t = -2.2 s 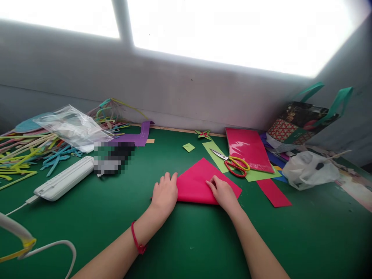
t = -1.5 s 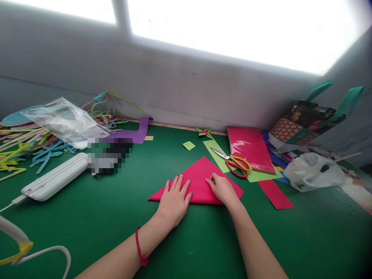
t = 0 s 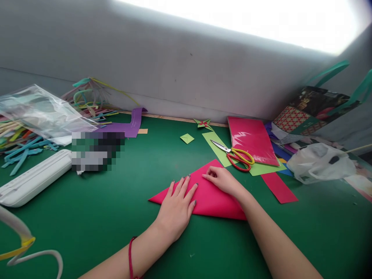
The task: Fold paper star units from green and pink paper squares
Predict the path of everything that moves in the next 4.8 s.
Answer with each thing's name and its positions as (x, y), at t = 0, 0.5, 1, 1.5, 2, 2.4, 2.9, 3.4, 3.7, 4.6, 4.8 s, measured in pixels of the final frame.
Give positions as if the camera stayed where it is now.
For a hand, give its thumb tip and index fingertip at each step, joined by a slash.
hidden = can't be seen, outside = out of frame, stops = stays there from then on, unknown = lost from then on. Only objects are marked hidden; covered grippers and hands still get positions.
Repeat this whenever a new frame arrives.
left hand: (196, 201)/(199, 184) (195, 199)/(199, 183) (195, 199)/(199, 183) (194, 201)/(194, 182) (182, 221)/(181, 195) (182, 223)/(181, 196) unknown

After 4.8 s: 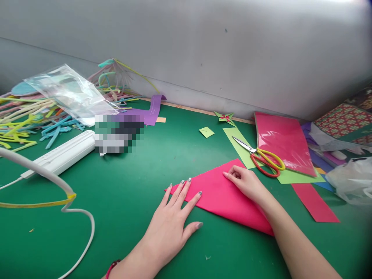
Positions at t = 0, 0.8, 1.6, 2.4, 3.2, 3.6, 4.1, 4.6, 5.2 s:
left hand: (200, 222)/(201, 194) (197, 221)/(198, 193) (189, 220)/(167, 190) (213, 198)/(215, 178) (216, 202)/(216, 180) stops
right hand: (227, 173)/(233, 180) (225, 173)/(233, 180) (226, 173)/(233, 179) (227, 172)/(232, 179) (227, 172)/(232, 179) (241, 170)/(235, 164) (230, 201)/(235, 183) (226, 177)/(231, 160) unknown

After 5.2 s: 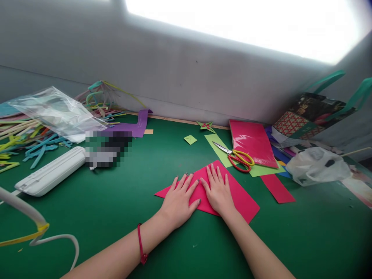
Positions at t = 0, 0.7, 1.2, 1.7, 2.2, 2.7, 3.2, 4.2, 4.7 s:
left hand: (201, 200)/(200, 180) (201, 196)/(202, 178) (200, 195)/(202, 177) (201, 195)/(202, 177) (192, 201)/(189, 178) (174, 213)/(169, 186) (180, 200)/(167, 176) (202, 188)/(202, 173) unknown

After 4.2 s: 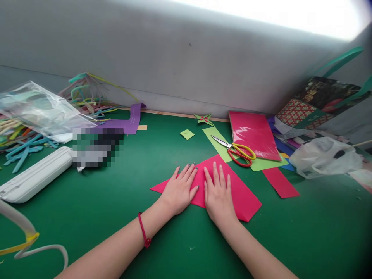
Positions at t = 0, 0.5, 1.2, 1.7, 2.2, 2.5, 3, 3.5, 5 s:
right hand: (206, 184)/(206, 168) (241, 192)/(237, 176) unknown

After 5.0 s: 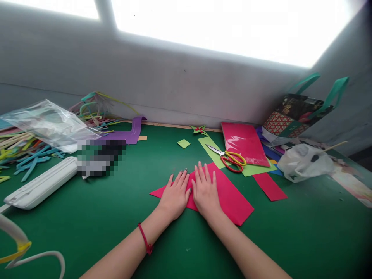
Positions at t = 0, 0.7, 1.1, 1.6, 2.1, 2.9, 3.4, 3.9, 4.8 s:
large folded pink paper sheet: (206, 193) (206, 193) (203, 192) (201, 193) (199, 193) (186, 162) (204, 158) (198, 164) (193, 170)
left hand: (191, 189)/(191, 175) (191, 189)/(191, 174) (191, 188)/(189, 174) (182, 180)/(181, 175) (177, 184)/(176, 187) (172, 168)/(173, 161) (180, 170)/(185, 170) (177, 169)/(179, 177) (180, 167)/(179, 170)

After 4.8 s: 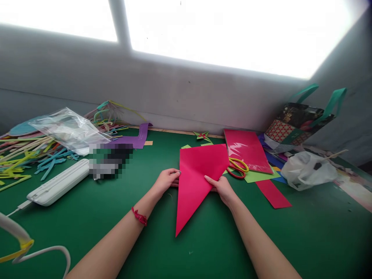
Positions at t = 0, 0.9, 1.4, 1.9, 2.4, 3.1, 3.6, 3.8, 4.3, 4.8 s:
large folded pink paper sheet: (196, 174) (194, 171) (195, 172) (193, 173) (192, 173) (192, 186) (208, 159) (201, 165) (192, 167) (201, 185)
left hand: (184, 171)/(182, 174) (178, 166)/(179, 169) (178, 167)/(179, 171) (177, 166)/(178, 169) (176, 166)/(176, 168) (178, 171)/(179, 172) (188, 179)/(193, 165) (191, 183)/(197, 170) (177, 173)/(184, 163) (185, 181)/(190, 176)
right hand: (208, 177)/(205, 173) (204, 174)/(202, 172) (215, 170)/(212, 170) (224, 168)/(224, 169) (222, 169)/(222, 170) (221, 175)/(218, 172) (218, 170)/(220, 166) (206, 175)/(205, 172) (204, 183)/(203, 166) (220, 180)/(218, 171)

